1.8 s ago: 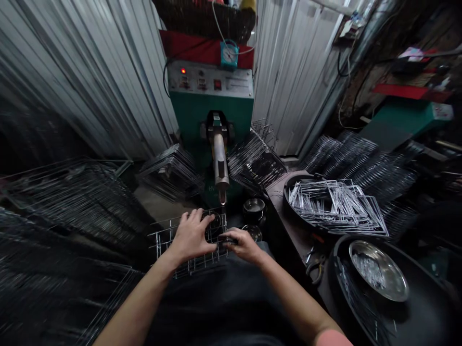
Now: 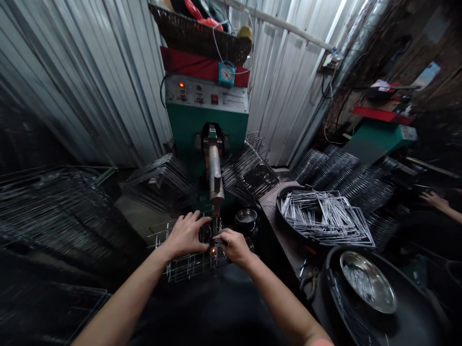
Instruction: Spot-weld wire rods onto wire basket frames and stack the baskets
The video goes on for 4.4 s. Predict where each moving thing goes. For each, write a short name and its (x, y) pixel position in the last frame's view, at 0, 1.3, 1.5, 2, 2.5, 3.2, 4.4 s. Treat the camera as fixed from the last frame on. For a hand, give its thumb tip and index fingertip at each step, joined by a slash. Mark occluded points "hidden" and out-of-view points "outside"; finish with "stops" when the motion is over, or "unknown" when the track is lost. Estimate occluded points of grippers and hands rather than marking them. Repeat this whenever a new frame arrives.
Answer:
wire basket frame: (193, 250) (199, 233) (195, 230) (195, 242) (210, 255) (219, 255) (218, 249)
small bunch of short wire rods: (219, 241) (256, 268) (270, 278) (271, 274) (274, 281) (232, 258) (221, 249)
left hand: (205, 242)/(210, 218) (210, 220)/(208, 201) (194, 228)/(190, 201) (184, 244)/(175, 219) (199, 269)/(192, 238) (217, 267)/(211, 235) (208, 259)/(209, 229)
right hand: (218, 242)/(211, 240) (252, 268)/(252, 265) (267, 270)/(265, 266) (270, 266)/(268, 264) (274, 269)/(272, 265) (237, 264)/(230, 266) (222, 258)/(220, 257)

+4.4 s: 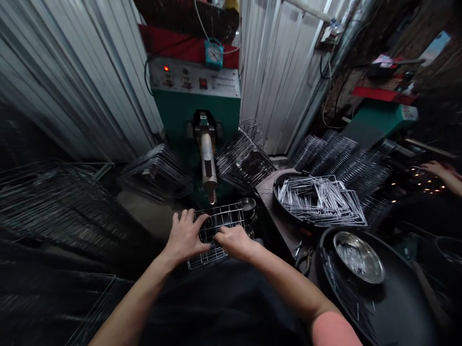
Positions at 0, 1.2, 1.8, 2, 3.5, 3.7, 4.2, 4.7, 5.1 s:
wire basket frame: (215, 234) (212, 227) (212, 216) (211, 217) (213, 247) (213, 252) (209, 255) (208, 259) (208, 259)
small bunch of short wire rods: (218, 234) (214, 220) (214, 209) (213, 208) hidden hidden hidden hidden hidden
left hand: (206, 243)/(206, 216) (205, 226)/(204, 207) (205, 217)/(204, 197) (207, 216)/(203, 199) (206, 258)/(202, 226) (207, 269)/(202, 234) (204, 275)/(199, 241) stops
right hand: (219, 241)/(217, 241) (216, 225)/(213, 224) (215, 216)/(212, 215) (214, 215)/(211, 213) (226, 254)/(221, 252) (228, 263)/(222, 261) (227, 272)/(222, 255) (227, 249)/(222, 247) (225, 248)/(222, 248)

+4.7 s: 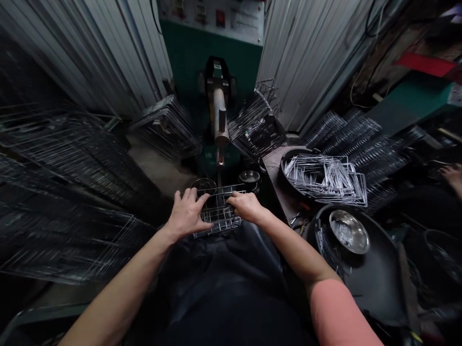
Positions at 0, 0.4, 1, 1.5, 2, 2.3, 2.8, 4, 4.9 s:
wire basket frame: (215, 210) (215, 211) (216, 210) (215, 210) (216, 210) (216, 209) (218, 190) (219, 174) (218, 171)
left hand: (211, 222)/(207, 194) (211, 223)/(207, 194) (217, 215)/(207, 195) (218, 211)/(207, 195) (217, 215)/(207, 196) (212, 222)/(205, 193) (215, 197)/(211, 173) (216, 173)/(209, 155) (216, 164)/(210, 148)
right hand: (233, 205)/(228, 203) (231, 204)/(228, 204) (229, 218)/(225, 217) (226, 219)/(223, 218) (226, 218)/(223, 216) (228, 217)/(225, 215) (233, 195)/(230, 196) (230, 169)/(228, 171) (231, 166)/(230, 163)

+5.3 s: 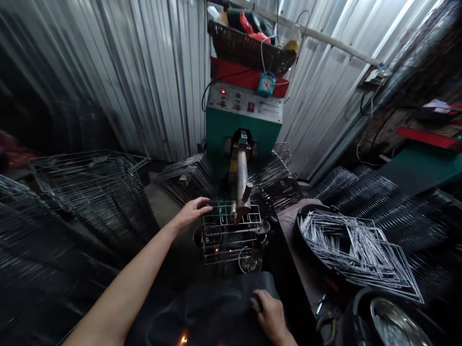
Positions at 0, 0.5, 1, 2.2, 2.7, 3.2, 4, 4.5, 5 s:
wire basket frame: (230, 231) (230, 231) (230, 232) (214, 319) (212, 315) (219, 310) (217, 293) (206, 291) (204, 286)
small bunch of short wire rods: (256, 303) (259, 294) (261, 295) (245, 278) (239, 281) (286, 302) (286, 316) (247, 285) (246, 286)
left hand: (213, 206)/(211, 201) (214, 204)/(213, 203) (207, 210)/(207, 206) (237, 289)/(238, 270) (229, 297)/(229, 276) (229, 293)/(229, 268) (242, 275)/(239, 248) (239, 262)/(239, 244) (234, 257)/(236, 240)
right hand: (257, 298)/(253, 294) (257, 290)/(253, 287) (261, 290)/(256, 286) (241, 288)/(242, 272) (237, 289)/(237, 275) (287, 299)/(286, 295) (282, 315)/(276, 308) (244, 291)/(238, 285) (241, 287)/(234, 286)

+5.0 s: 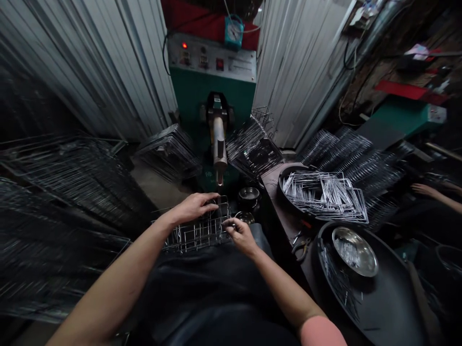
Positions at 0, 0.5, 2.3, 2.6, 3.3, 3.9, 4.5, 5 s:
wire basket frame: (196, 229) (195, 221) (199, 210) (198, 211) (201, 204) stops
small bunch of short wire rods: (231, 226) (226, 224) (222, 203) (222, 202) (224, 191) (228, 192) (235, 193) (261, 227)
left hand: (218, 206)/(221, 196) (218, 201)/(220, 193) (214, 189)/(215, 184) (214, 189)/(215, 184) (216, 179)/(217, 175) (216, 176)/(215, 172) (214, 171)/(214, 167) (198, 200)/(192, 174)
right hand: (228, 227)/(222, 227) (221, 230)/(216, 222) (216, 209)/(214, 206) (216, 208)/(215, 205) (218, 194)/(216, 192) (222, 191)/(222, 193) (232, 194)/(232, 193) (260, 225)/(256, 225)

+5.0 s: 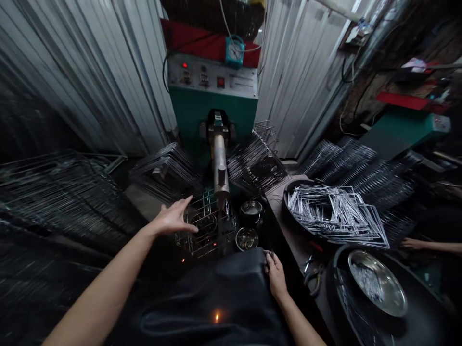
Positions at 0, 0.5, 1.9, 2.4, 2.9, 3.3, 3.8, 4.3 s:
wire basket frame: (199, 227) (202, 242) hidden (204, 240) (216, 255) (226, 250) (227, 254) (226, 255)
small bunch of short wire rods: (268, 255) (265, 257) hidden (354, 314) (312, 294) (270, 274) (234, 255) (232, 259)
left hand: (196, 227)/(190, 195) (185, 249)/(185, 215) unknown
right hand: (266, 253)/(262, 251) (265, 258)/(260, 255) (345, 305)/(347, 305) (353, 312)/(357, 316) unknown

